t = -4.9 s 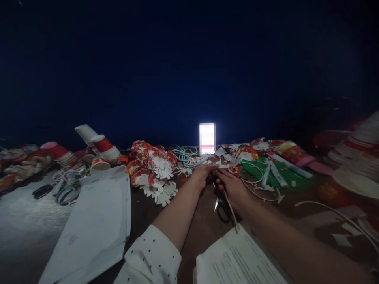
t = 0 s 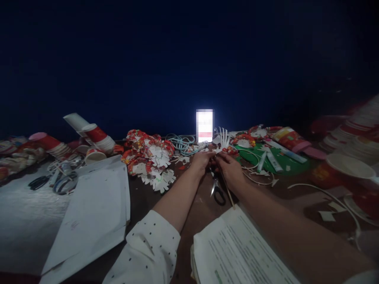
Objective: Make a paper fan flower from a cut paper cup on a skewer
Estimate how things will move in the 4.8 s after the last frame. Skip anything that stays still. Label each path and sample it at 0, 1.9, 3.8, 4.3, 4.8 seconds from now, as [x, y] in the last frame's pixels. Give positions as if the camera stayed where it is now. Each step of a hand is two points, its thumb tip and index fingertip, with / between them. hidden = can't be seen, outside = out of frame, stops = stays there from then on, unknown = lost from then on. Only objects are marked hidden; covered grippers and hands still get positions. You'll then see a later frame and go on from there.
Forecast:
left hand: [218, 151]/[214, 154] [217, 151]/[216, 153] [218, 151]/[216, 151] [217, 151]/[216, 150] [212, 143]/[212, 147]

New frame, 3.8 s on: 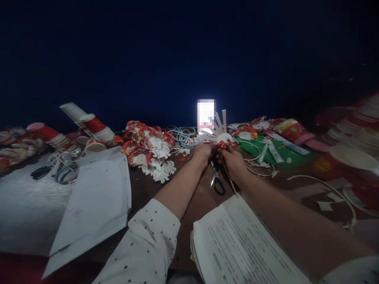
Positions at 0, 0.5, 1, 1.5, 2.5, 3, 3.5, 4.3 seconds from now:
red and white paper cup cut into strips: [223, 137] [223, 137] [225, 137] [217, 137] [231, 138] stops
left hand: [219, 143]/[217, 143] [218, 142]/[217, 141] [214, 134]/[213, 139] [203, 136]/[204, 137] [213, 143]/[213, 144] [214, 142]/[214, 144] [217, 144]/[214, 145] [216, 147]/[213, 146]
right hand: [215, 149]/[218, 147] [214, 148]/[217, 148] [217, 147]/[220, 146] [213, 153]/[214, 149] [214, 149]/[214, 146] [216, 149]/[215, 145] [216, 150]/[214, 145] [216, 153]/[211, 151]

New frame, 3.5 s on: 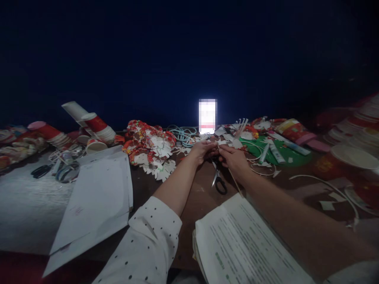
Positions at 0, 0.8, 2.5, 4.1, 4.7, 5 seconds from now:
red and white paper cup cut into strips: [232, 138] [232, 140] [224, 137] stops
right hand: [218, 150]/[215, 145] [217, 153]/[212, 150] [219, 150]/[217, 155] unknown

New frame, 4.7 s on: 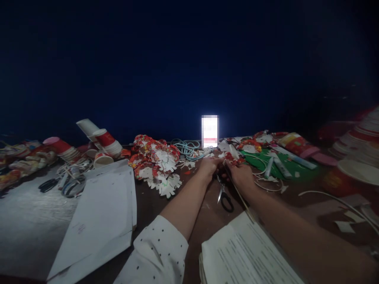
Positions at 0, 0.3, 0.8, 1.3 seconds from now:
right hand: [225, 161]/[221, 166] [224, 161]/[221, 165] [222, 160]/[225, 168] [223, 158]/[229, 168]

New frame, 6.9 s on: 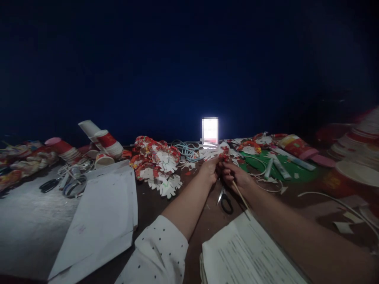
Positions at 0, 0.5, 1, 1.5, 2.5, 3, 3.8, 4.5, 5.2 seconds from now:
red and white paper cup cut into strips: [218, 153] [222, 153] [223, 152] [222, 153] [229, 154] [231, 153] [231, 154] [233, 152] [236, 153]
wooden skewer: [237, 189] [243, 188] [246, 186] [239, 186] stops
right hand: [221, 163]/[223, 160] [227, 161]/[230, 159] [232, 161]/[235, 157] [227, 163]/[230, 160] [225, 162]/[227, 159] [220, 164]/[221, 161] stops

